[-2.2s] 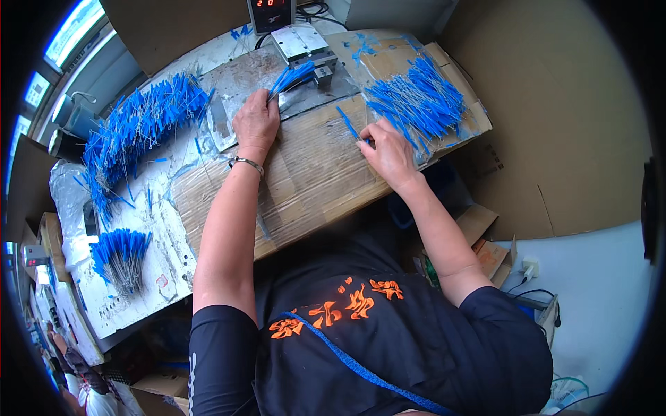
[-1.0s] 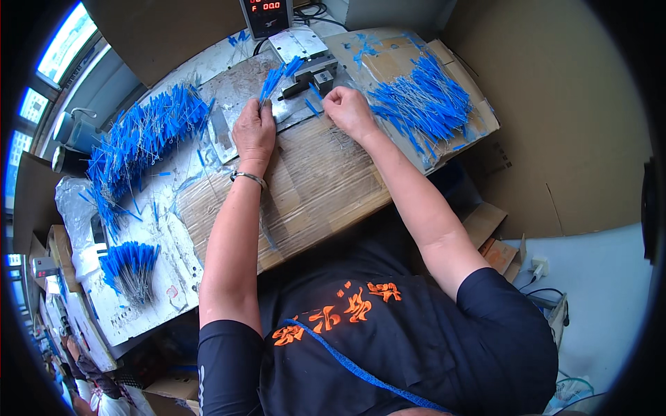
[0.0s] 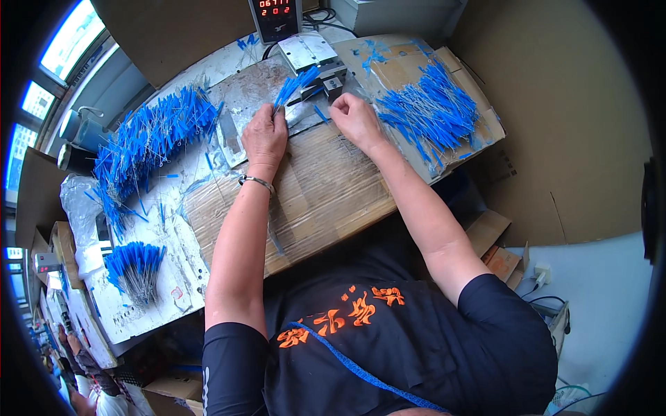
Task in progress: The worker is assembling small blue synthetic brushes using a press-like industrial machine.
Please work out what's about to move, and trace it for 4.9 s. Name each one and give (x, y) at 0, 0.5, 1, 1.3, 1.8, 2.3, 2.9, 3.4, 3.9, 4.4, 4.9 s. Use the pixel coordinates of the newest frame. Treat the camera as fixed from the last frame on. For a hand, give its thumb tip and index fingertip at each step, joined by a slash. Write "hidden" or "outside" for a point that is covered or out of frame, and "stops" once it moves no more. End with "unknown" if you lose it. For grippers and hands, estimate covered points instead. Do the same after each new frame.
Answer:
bunch of blue wire-stem brushes: (293, 86) (303, 94) (285, 83) (289, 84) (296, 88) (300, 90) (303, 247) (303, 259) (299, 257) (299, 257) (304, 260)
small blue brush: (323, 115) (321, 113) (324, 97) (323, 95) (311, 93) hidden hidden hidden hidden hidden hidden
left hand: (281, 107)/(275, 113) (287, 112)/(280, 117) (277, 107)/(270, 116) (278, 108)/(271, 117) (281, 111)/(275, 118) (284, 109)/(276, 116) (307, 269)/(316, 270) (307, 274)/(319, 269) (299, 272)/(311, 266) (296, 272)/(310, 268) (312, 276)/(324, 272)
right hand: (329, 110)/(336, 111) (338, 124)/(342, 126) (334, 109)/(337, 112) (333, 109)/(336, 111) (335, 111)/(337, 110) (334, 111)/(336, 111) (302, 242)/(302, 240) (306, 263)/(303, 260) (306, 261)/(301, 257) (306, 263)/(302, 261) (308, 269)/(302, 259)

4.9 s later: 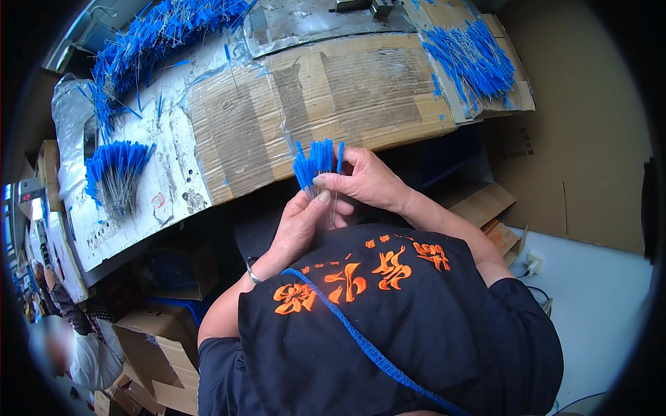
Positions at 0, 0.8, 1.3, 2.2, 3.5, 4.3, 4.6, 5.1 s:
bunch of blue wire-stem brushes: (316, 172) (327, 178) (321, 179) (97, 184) hidden hidden hidden hidden
left hand: (323, 192)/(336, 190) (330, 198)/(344, 199) (328, 194)/(345, 195) (105, 185)/(89, 187) (260, 244)/(259, 239) (436, 86)/(453, 68) (441, 83)/(454, 64) (442, 69)/(456, 55)
right hand: (321, 182)/(314, 170) (342, 142)/(305, 152) (328, 159)/(301, 150) (332, 104)/(327, 103) (467, 58)/(473, 49) (468, 61)/(472, 53) (476, 59)/(483, 57) (465, 58)/(477, 50)

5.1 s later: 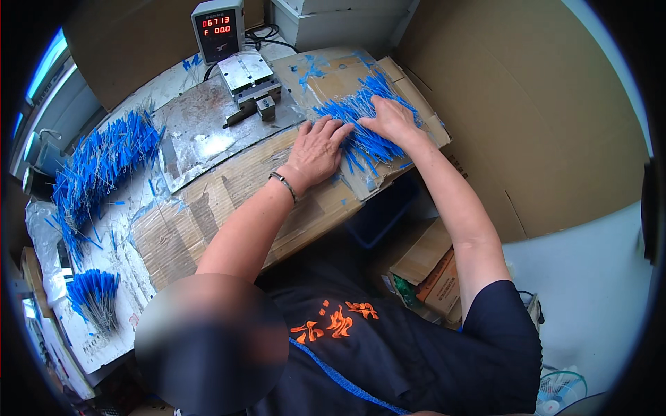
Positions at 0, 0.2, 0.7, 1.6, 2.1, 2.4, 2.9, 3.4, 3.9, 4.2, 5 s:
handful of loose blue brushes: hidden hidden hidden hidden (396, 140) (411, 142) (414, 142) (377, 102) hidden hidden hidden
left hand: (339, 146)/(350, 126) (339, 146)/(354, 123) (338, 145)/(350, 125) (340, 145)/(351, 125) (339, 145)/(350, 124) (341, 143)/(352, 124) (332, 138)/(349, 119) (315, 155)/(327, 132) (302, 155)/(310, 140) (309, 164)/(325, 156) (304, 177)/(318, 160)
right hand: (362, 122)/(375, 107) (363, 124)/(374, 109) (364, 120)/(376, 95) (367, 118)/(376, 101) (373, 119)/(378, 107) (387, 111)/(384, 100) (387, 104)/(387, 107) (368, 107)/(375, 107) (349, 139)/(341, 139) (363, 133)/(354, 131) (360, 134)/(362, 133)

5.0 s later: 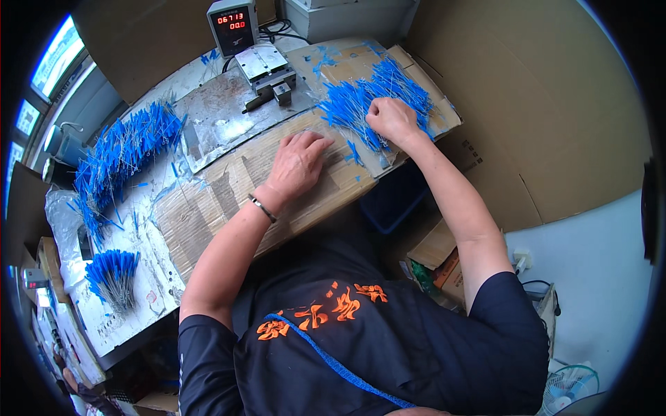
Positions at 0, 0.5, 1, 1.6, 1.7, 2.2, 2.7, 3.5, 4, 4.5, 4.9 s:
small blue brush: hidden hidden (281, 118) (281, 109) (278, 107) (277, 102) (278, 103) hidden hidden (243, 90) (250, 83)
left hand: (320, 157)/(333, 140) (333, 127)/(331, 112) (274, 120)/(275, 119) (257, 127)/(250, 129) (259, 126)/(252, 129) (257, 125)/(251, 130) (252, 118)/(247, 122) (261, 106)/(257, 108) (258, 110)/(255, 111) (231, 115)/(229, 115) (240, 115)/(240, 106)
right hand: (373, 116)/(375, 116) (366, 112)/(370, 110) (343, 118)/(345, 109) (291, 126)/(296, 126) (291, 122)/(294, 123) (288, 119)/(292, 120) (287, 118)/(292, 119) (381, 114)/(388, 116) (383, 106)/(386, 109) (353, 122)/(361, 117) (377, 119)/(380, 121)

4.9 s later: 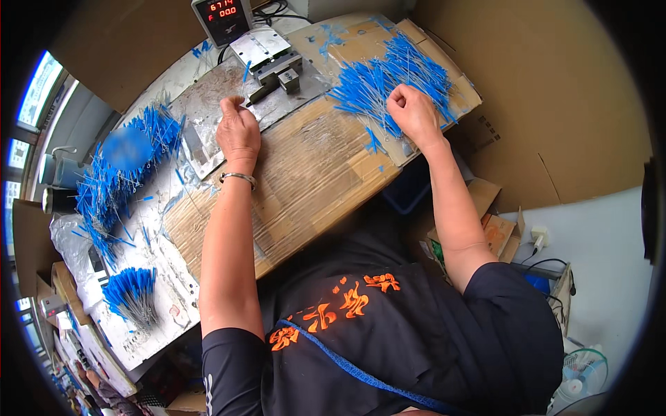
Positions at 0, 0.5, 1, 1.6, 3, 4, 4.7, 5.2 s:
small blue brush: hidden hidden (279, 93) (283, 92) (264, 75) (265, 76) (262, 75) (249, 73)
right hand: (391, 100)/(395, 103) (387, 100)/(391, 100) (293, 106)/(297, 107) (294, 103)/(298, 105) (388, 78)/(391, 79) (396, 87)/(397, 83) (417, 120)/(420, 123) (306, 121)/(311, 118)

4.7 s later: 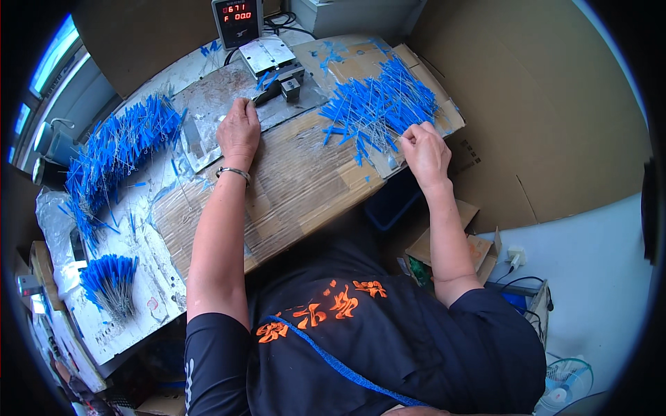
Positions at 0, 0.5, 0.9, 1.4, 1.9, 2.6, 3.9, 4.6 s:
small blue brush: (261, 81) (247, 79) (248, 78) (250, 80) (250, 80) (252, 80) hidden hidden
right hand: (407, 138)/(410, 141) (305, 129)/(310, 127) (305, 127)/(310, 125) (305, 126)/(309, 125) (305, 126)/(310, 125) (304, 125)/(310, 125) (310, 115)/(312, 113) (297, 111)/(299, 111)

